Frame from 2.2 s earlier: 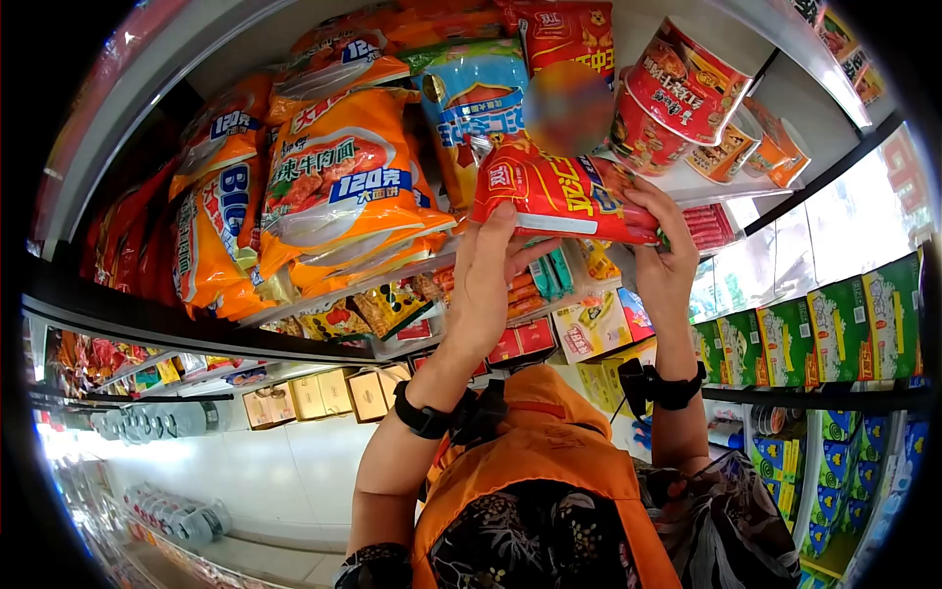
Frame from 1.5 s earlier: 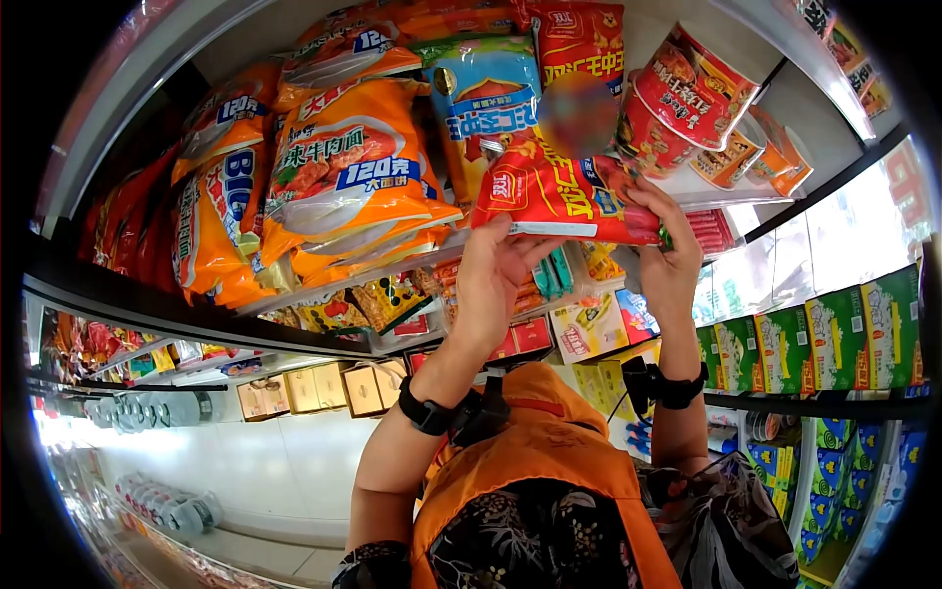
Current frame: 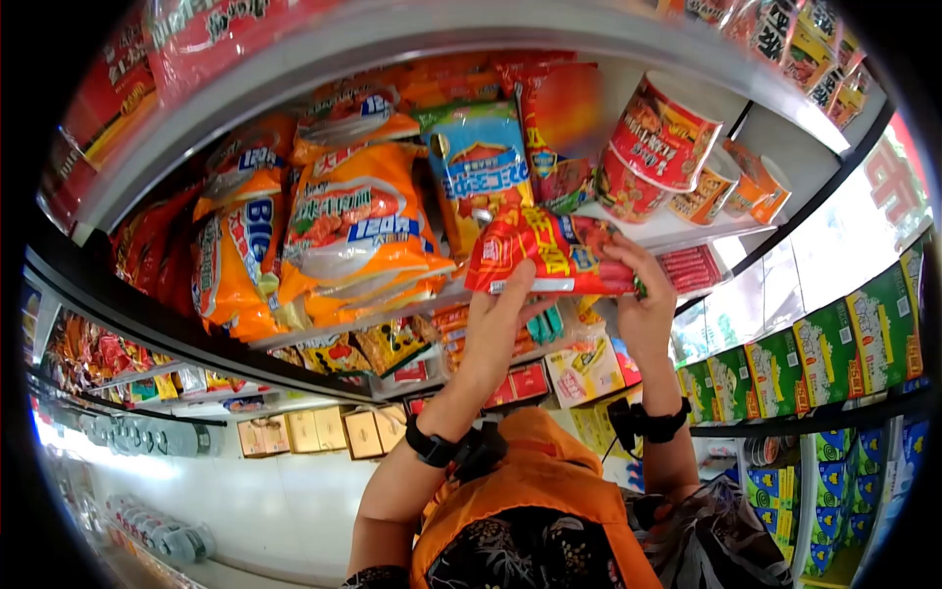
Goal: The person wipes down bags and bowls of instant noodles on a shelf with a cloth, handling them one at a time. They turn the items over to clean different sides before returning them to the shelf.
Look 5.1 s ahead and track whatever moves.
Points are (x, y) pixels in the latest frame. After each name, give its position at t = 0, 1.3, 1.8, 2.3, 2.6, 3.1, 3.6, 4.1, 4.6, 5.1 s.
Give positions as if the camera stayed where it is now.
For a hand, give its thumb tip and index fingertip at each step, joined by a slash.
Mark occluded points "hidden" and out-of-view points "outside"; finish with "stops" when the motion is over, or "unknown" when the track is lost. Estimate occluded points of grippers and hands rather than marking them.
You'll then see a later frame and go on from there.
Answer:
red sausage pack: (551, 255) (569, 144) (558, 164) (558, 164) (558, 164) (558, 164) (558, 164) (558, 164) (558, 164) hidden
gray cleaning cloth: hidden hidden hidden (341, 463) (263, 518) (245, 472) (219, 421) (193, 435) (173, 464) (150, 502)
red instant noodle bag: hidden hidden hidden (93, 270) (93, 270) (93, 270) (104, 258) (81, 306) (106, 418) (115, 482)
left hand: (526, 266)/(541, 259) (568, 154)/(538, 108) (588, 225)/(556, 176) (213, 435)/(192, 414) (140, 466)/(135, 448) (86, 340)/(105, 325) (107, 249)/(116, 254) (78, 296)/(87, 301) (127, 463)/(130, 464) (130, 504)/(127, 472)
right hand: (634, 296)/(612, 250) (561, 248)/(574, 202) (566, 255)/(571, 225) (305, 412)/(296, 389) (230, 486)/(221, 473) (227, 465)/(224, 454) (206, 415)/(205, 408) (180, 414)/(178, 403) (137, 395)/(143, 384) (142, 484)/(122, 465)

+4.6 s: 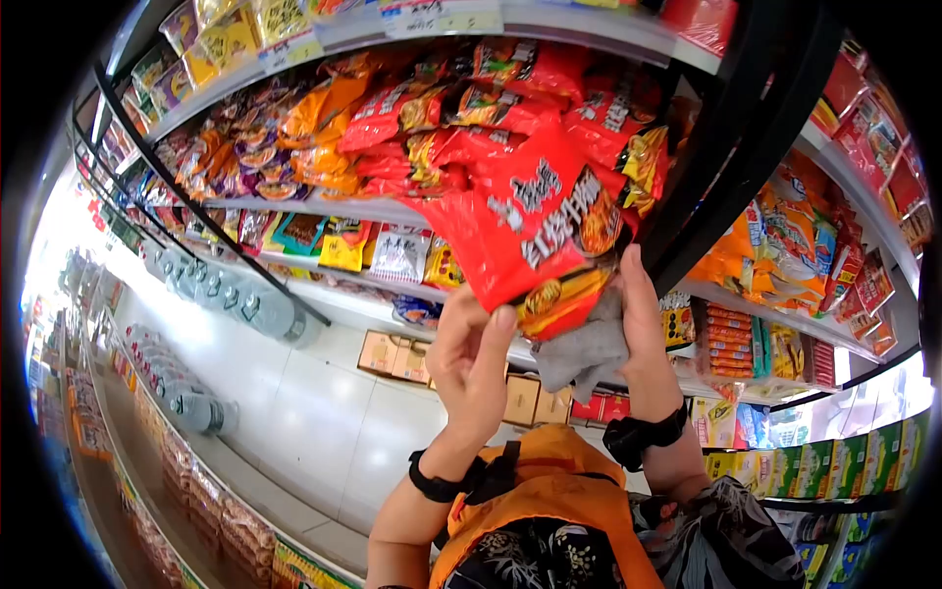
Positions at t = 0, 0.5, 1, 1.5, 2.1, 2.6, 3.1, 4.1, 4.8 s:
gray cleaning cloth: (581, 350) (475, 393) (489, 381) (492, 390) (492, 396) (492, 409) (493, 383) (508, 368) (511, 360)
red instant noodle bag: (530, 228) (393, 334) (374, 356) (390, 346) (386, 346) (407, 358) (378, 351) (433, 357) (436, 354)
left hand: (506, 315)/(508, 319) (418, 387)/(402, 328) (361, 375)/(361, 351) (334, 367)/(360, 346) (325, 352)/(352, 340) (351, 353)/(376, 349) (354, 371)/(365, 353) (428, 385)/(432, 363) (437, 382)/(438, 361)
right hand: (624, 243)/(587, 234) (446, 358)/(446, 312) (471, 322)/(478, 283) (480, 314)/(465, 317) (471, 332)/(460, 337) (442, 353)/(441, 337) (452, 344)/(452, 344) (476, 304)/(469, 308) (479, 301)/(477, 304)

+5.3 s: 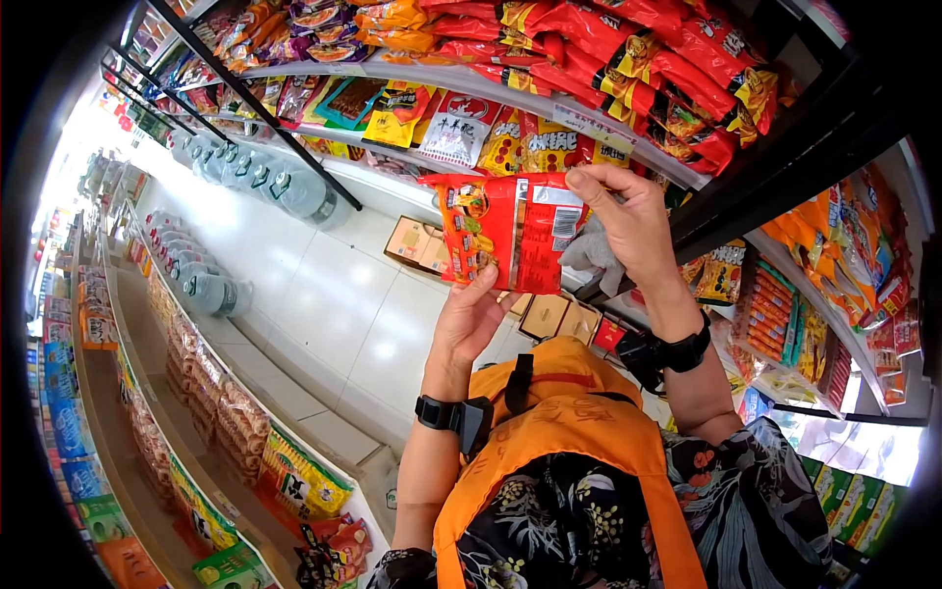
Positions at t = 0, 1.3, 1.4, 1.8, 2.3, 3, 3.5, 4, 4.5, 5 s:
gray cleaning cloth: (593, 253) (595, 250) (600, 250) (631, 247) (602, 237) hidden hidden hidden hidden hidden
red instant noodle bag: (505, 231) (517, 227) (520, 228) (536, 249) (465, 274) (535, 184) (504, 93) (505, 109) (543, 173) (509, 234)
red instant noodle bag: (724, 66) (724, 66) (724, 66) (724, 66) (724, 66) (719, 63) (743, 65) (792, 141) (711, 201) (605, 241)
left hand: (492, 266)/(493, 250) (496, 269)/(499, 249) (494, 271)/(502, 249) (428, 300)/(493, 269) (433, 262)/(482, 244) (473, 166)/(501, 162) (442, 70)/(478, 73) (458, 76)/(489, 83) (506, 131)/(533, 141) (545, 192)/(562, 195)
right hand: (572, 177)/(565, 182) (585, 167)/(576, 172) (589, 163)/(579, 169) (606, 163)/(593, 175) (609, 161)/(591, 165) (704, 67)/(741, 31) (723, 63)/(749, 27) (784, 128)/(805, 128) (770, 246)/(759, 217) (672, 205)/(664, 213)

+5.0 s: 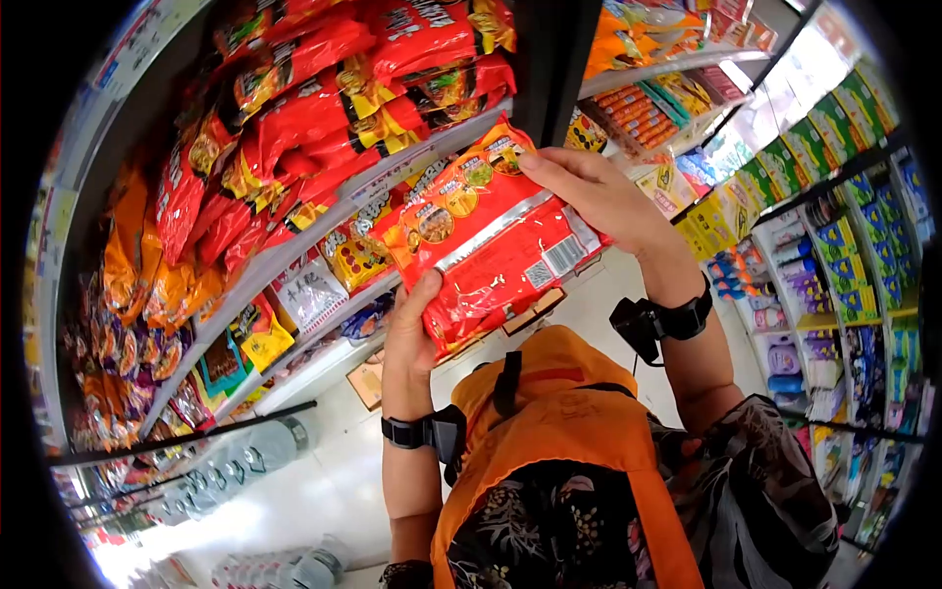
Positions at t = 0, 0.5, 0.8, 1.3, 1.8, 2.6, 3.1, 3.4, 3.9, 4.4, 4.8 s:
red instant noodle bag: (445, 327) (408, 316) (442, 301) (388, 309) (342, 310) (339, 314) (358, 306) (358, 316) (407, 297) (392, 308) (388, 314)
red instant noodle bag: (496, 233) (455, 220) (449, 224) (418, 242) (400, 247) (400, 253) (413, 265) (423, 273) (527, 24) (456, 17) outside
left hand: (429, 273)/(434, 250) (382, 279)/(401, 259) (377, 288)/(413, 263) (360, 292)/(394, 264) (350, 296)/(364, 269) (361, 302)/(364, 274) (382, 313)/(372, 288) (407, 333)/(385, 295) (402, 344)/(387, 302) (388, 355)/(375, 316) (384, 358)/(372, 319)
right hand: (526, 168)/(520, 174) (514, 188)/(502, 191) (482, 216)/(473, 213) (441, 280)/(434, 270) (433, 287)/(420, 274) (445, 290)/(429, 273) (437, 278)/(437, 242) (446, 288)/(436, 261) (577, 78)/outside (478, 39)/outside (448, 9)/outside

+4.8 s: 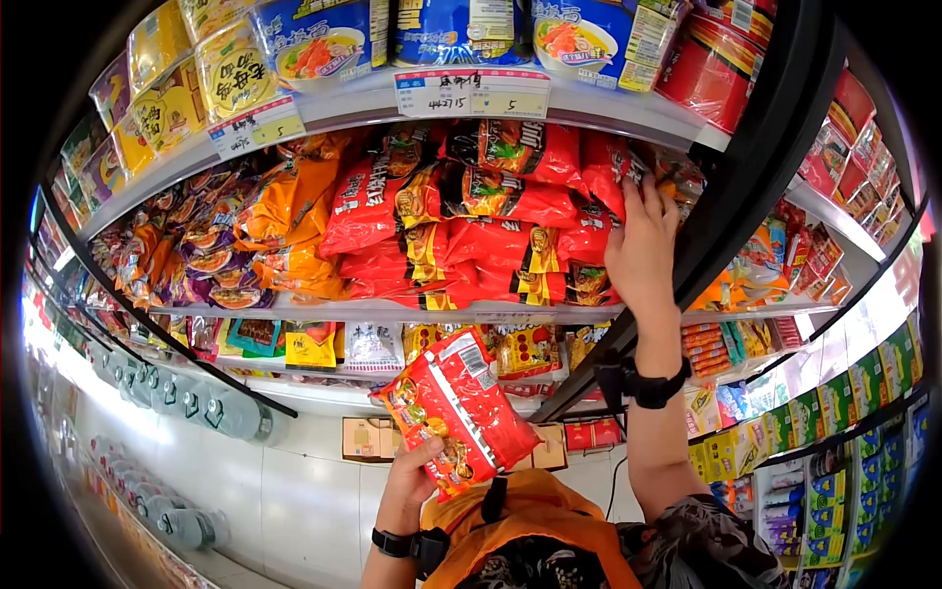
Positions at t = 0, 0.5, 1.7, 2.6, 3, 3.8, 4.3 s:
red instant noodle bag: (456, 412) (443, 411) (428, 427) (408, 419) (403, 419) (427, 429) (419, 419)
red instant noodle bag: (614, 174) (624, 190) stops
red instant noodle bag: (515, 150) (510, 142) (468, 353) (461, 369) (464, 369) (489, 407) (494, 424)
left hand: (438, 441)/(438, 407) (424, 438)/(425, 404) (406, 424)/(417, 397) (428, 422)/(419, 395) (428, 426)/(421, 400) (445, 446)/(441, 415) (430, 423)/(429, 408)
right hand: (629, 227)/(629, 179) (526, 167)/(532, 131) (525, 360)/(504, 351) (514, 383)/(510, 358) (516, 383)/(513, 359) (491, 376)/(504, 324) (481, 423)/(494, 379)

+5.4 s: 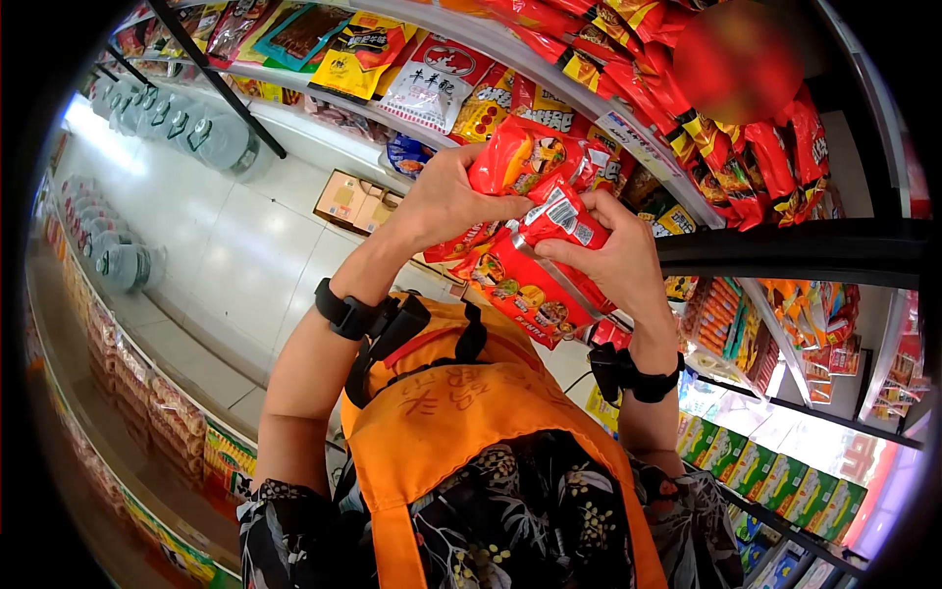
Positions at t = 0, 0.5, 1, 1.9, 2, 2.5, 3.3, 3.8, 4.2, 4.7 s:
red instant noodle bag: (508, 177) (487, 164) (501, 158) (471, 162) (470, 158) (500, 153) (447, 197) (452, 177) (449, 176) (454, 169)
red instant noodle bag: (542, 265) (532, 265) (675, 272) outside outside hidden hidden hidden hidden hidden
red instant noodle bag: hidden hidden (792, 48) (792, 48) (792, 48) (782, 25) (632, 188) (563, 198) stops
left hand: (526, 208)/(520, 175) (514, 193)/(503, 171) (488, 168)/(484, 141) (452, 161)/(445, 131) (452, 158)/(441, 124) (478, 149)/(478, 127) (446, 143)/(464, 142) (499, 199)/(487, 162) (488, 187)/(480, 163) (483, 179)/(476, 157)
right hand: (543, 249)/(569, 214) (543, 246)/(564, 215) (698, 309)/(706, 253) outside outside (776, 39)/(786, 29) (745, 228)/(732, 194) (651, 192)/(630, 181) (644, 183)/(624, 172) (621, 187)/(618, 168)

